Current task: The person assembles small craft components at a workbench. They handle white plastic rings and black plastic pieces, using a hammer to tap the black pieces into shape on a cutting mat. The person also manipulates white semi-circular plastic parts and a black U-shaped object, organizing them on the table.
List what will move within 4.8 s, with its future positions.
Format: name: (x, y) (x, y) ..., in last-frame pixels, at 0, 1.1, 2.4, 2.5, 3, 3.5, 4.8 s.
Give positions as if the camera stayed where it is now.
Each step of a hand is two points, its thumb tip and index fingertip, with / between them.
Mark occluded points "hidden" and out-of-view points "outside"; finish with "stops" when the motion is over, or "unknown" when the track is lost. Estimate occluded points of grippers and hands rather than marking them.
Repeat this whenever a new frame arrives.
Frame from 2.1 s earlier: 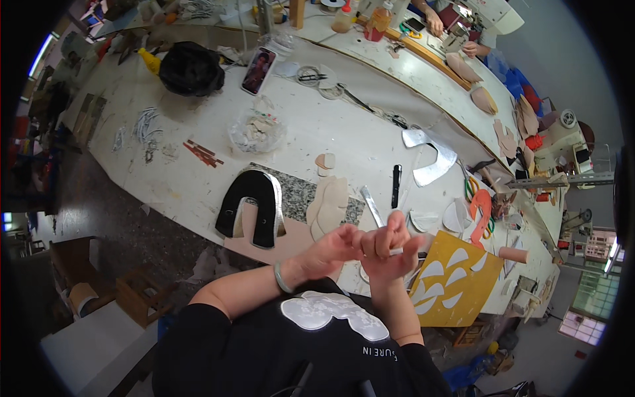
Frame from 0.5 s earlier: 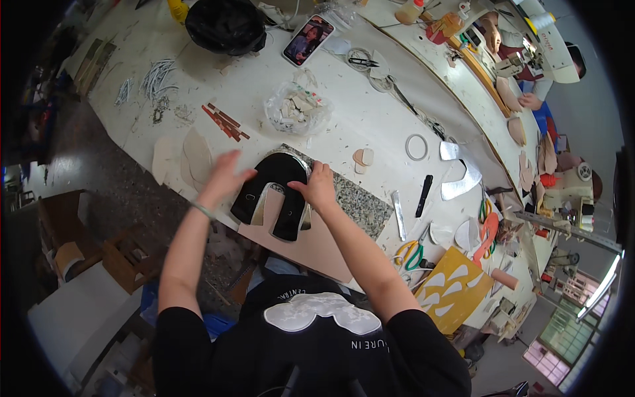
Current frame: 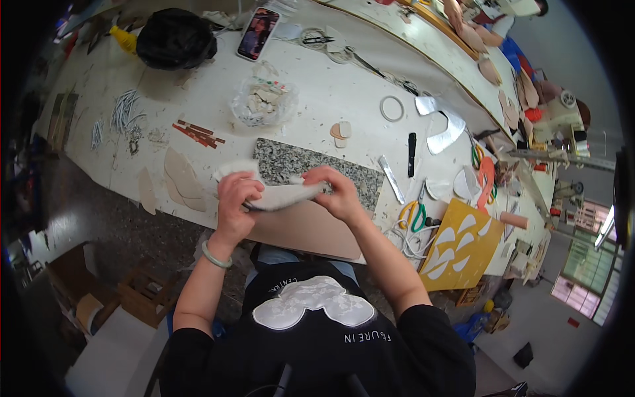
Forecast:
stack of black U-shaped pieces with pale backs: (278, 194) (327, 195) stops
white semicircular piece: (445, 267) (445, 267) (445, 267) (445, 267) (435, 276) (443, 308) (341, 244)
left hand: (261, 194)/(256, 183) (292, 219)/(278, 208) (306, 252)/(301, 244) (309, 247)/(305, 239) (321, 242)/(324, 232) (344, 272)/(350, 266) (317, 206)/(317, 196)
right hand: (306, 200)/(308, 182) (432, 247)/(441, 244) (452, 238)/(456, 231) (446, 246)/(452, 240) (428, 244)/(438, 237) (435, 259)/(441, 263) (348, 215)/(352, 208)

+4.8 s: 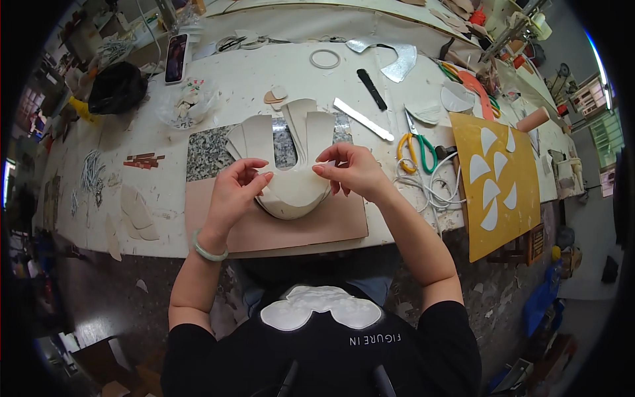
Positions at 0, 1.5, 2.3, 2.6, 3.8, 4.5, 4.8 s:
stack of black U-shaped pieces with pale backs: (287, 167) (287, 167) (291, 165) (276, 181) (281, 210) (263, 176) (320, 125)
white semicircular piece: (295, 186) (279, 191) hidden hidden hidden hidden hidden
white semicircular piece: hidden hidden hidden hidden (275, 239) (447, 190) (498, 218)
shiny metallic U-shaped piece: (308, 149) (308, 149) (355, 120) (475, 114) hidden hidden hidden
left hand: (268, 175)/(266, 166) (260, 184)/(259, 177) (292, 222)/(294, 176) (276, 268)/(278, 210) (273, 238)/(250, 208) (247, 207)/(251, 189) (305, 130)/(318, 125)
right hand: (314, 169)/(321, 164) (305, 225)/(298, 206) (394, 128)/(390, 120) (488, 139)/(489, 123) (281, 245)/(267, 222) (464, 161)/(466, 153) (517, 209)/(518, 206)

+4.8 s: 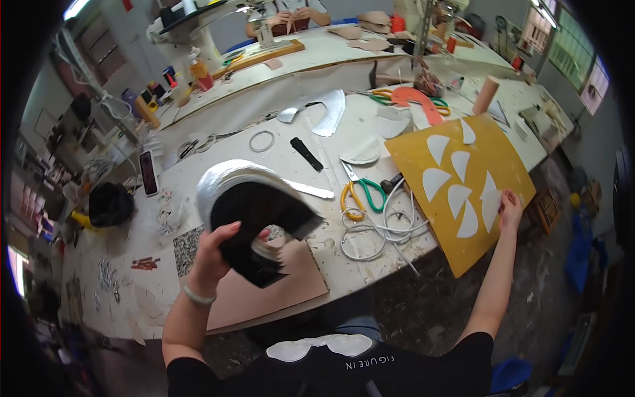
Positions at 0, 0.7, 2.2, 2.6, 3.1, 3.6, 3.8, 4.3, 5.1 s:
stack of black U-shaped pieces with pale backs: (254, 212) (290, 193) (318, 89) (317, 91) (294, 27) (322, 55) stops
silver U-shaped piece: (323, 109) (323, 109) (323, 109) (311, 117) (280, 50) hidden hidden hidden hidden
silver strip with pale back: (311, 191) (311, 191) (311, 191) (311, 191) (311, 191) (311, 191) (311, 191) (311, 191) (271, 199)
left hand: (232, 226)/(247, 215) (264, 192)/(291, 186) (184, 127)/(185, 117) (187, 126)/(188, 115) (189, 127)/(189, 118) (192, 124)/(194, 115) (190, 124)/(201, 118) (148, 298)/(147, 278) (234, 234)/(231, 217)
right hand: (504, 192)/(505, 188) (495, 182)/(498, 182) (326, 79)/(334, 79) (325, 84)/(338, 75) (316, 14)/(316, 12) (337, 70)/(346, 82) (355, 101)/(359, 112) (351, 277)/(341, 267) (291, 211)/(289, 200)

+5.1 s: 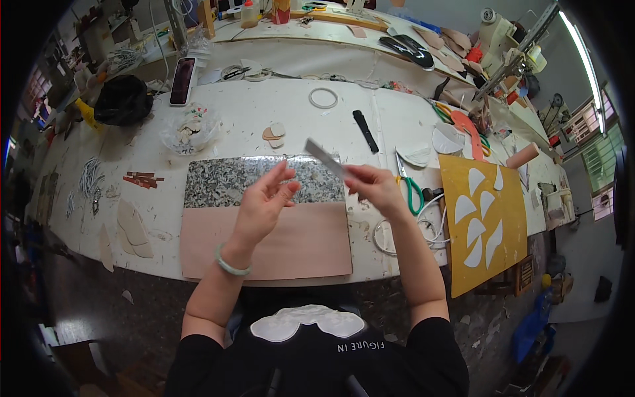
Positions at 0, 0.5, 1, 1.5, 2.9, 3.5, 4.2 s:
silver strip with pale back: (327, 161) (291, 208) (281, 217) (277, 224) (281, 215) (264, 207) (260, 202)
silver strip with pale back: hidden hidden hidden hidden (314, 198) (397, 170) (292, 206)
left hand: (292, 183)/(290, 163) (293, 217)/(299, 213) (287, 226)/(287, 210) (287, 236)/(284, 217) (275, 220)/(274, 198) (228, 213)/(231, 204) (232, 197)/(219, 185)
right hand: (346, 182)/(345, 170) (305, 229)/(302, 211) (303, 231)/(294, 219) (297, 232)/(292, 232) (333, 195)/(326, 193) (418, 170)/(411, 164) (320, 148)/(324, 143)

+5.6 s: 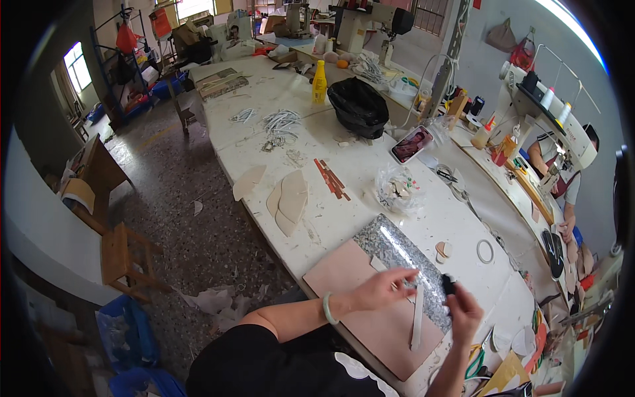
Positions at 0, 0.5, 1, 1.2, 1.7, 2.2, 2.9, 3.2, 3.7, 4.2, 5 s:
black strip: (449, 286) (410, 316) (429, 320) (427, 320) (415, 327) (420, 330) stops
black strip: hidden (408, 306) (398, 298) (388, 298) (385, 305) (393, 318) (389, 317) (379, 313) stops
wooden-handled hammer: (486, 372) (486, 372) (486, 372) (486, 372) (486, 372) (486, 372) (506, 366) (528, 356) (486, 308) (464, 329) (464, 333)
yellow board: (506, 377) (506, 377) (506, 377) (506, 377) (506, 377) (506, 377) (506, 377) (506, 377) outside outside hidden
left hand: (408, 286)/(414, 270) (407, 308)/(415, 300) (388, 273)/(393, 270) (384, 269)/(391, 266) (391, 279)/(401, 286) (391, 302)/(397, 296) (386, 293)/(386, 289) (456, 293)/(460, 284) (464, 289)/(471, 286) (447, 309)/(452, 301) (446, 317)/(451, 305)
right hand: (451, 298)/(455, 287) (414, 313)/(418, 307) (439, 311)/(440, 306) (433, 311)/(433, 301) (425, 312)/(410, 308) (448, 329)/(462, 326) (506, 362)/(507, 362) (509, 337)/(516, 336) outside outside unknown

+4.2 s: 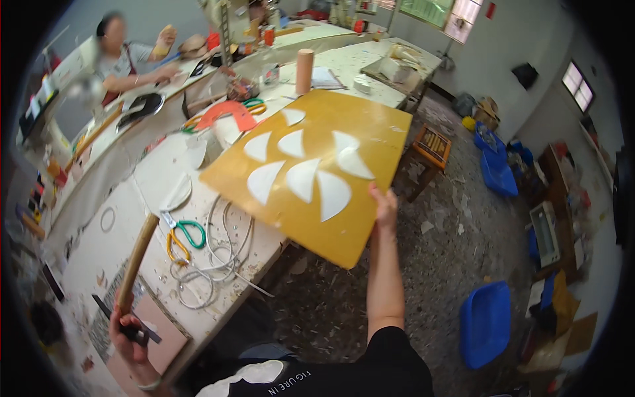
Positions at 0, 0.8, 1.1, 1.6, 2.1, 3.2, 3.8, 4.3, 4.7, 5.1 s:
wooden-handled hammer: (130, 281) (134, 280) (132, 279) (149, 293) (145, 304) (164, 292) (125, 212) (132, 219) (130, 212) (119, 213)
yellow board: (316, 167) (367, 117) (351, 124) (344, 126) (347, 116) stops
pink thread spool: (305, 71) (305, 71) (305, 71) (305, 71) (305, 71) (305, 71) (305, 71) (286, 70) (307, 65) (293, 74)
left hand: (113, 306)/(116, 291) (116, 310)/(117, 295) (115, 310)/(116, 295) (130, 319)/(134, 301) (130, 331)/(134, 313) (152, 306)/(158, 291) (106, 229)/(115, 229) (98, 232)/(108, 236) (93, 223)/(104, 229) (87, 228)/(96, 230)
right hand: (375, 186)/(372, 179) (414, 140)/(410, 136) (398, 145)/(386, 148) (394, 147)/(401, 160) (369, 137)/(366, 146) (270, 167)/(270, 155) (294, 81)/(305, 72) (290, 83)/(302, 73) (297, 76)/(306, 76) (279, 89)/(297, 78)

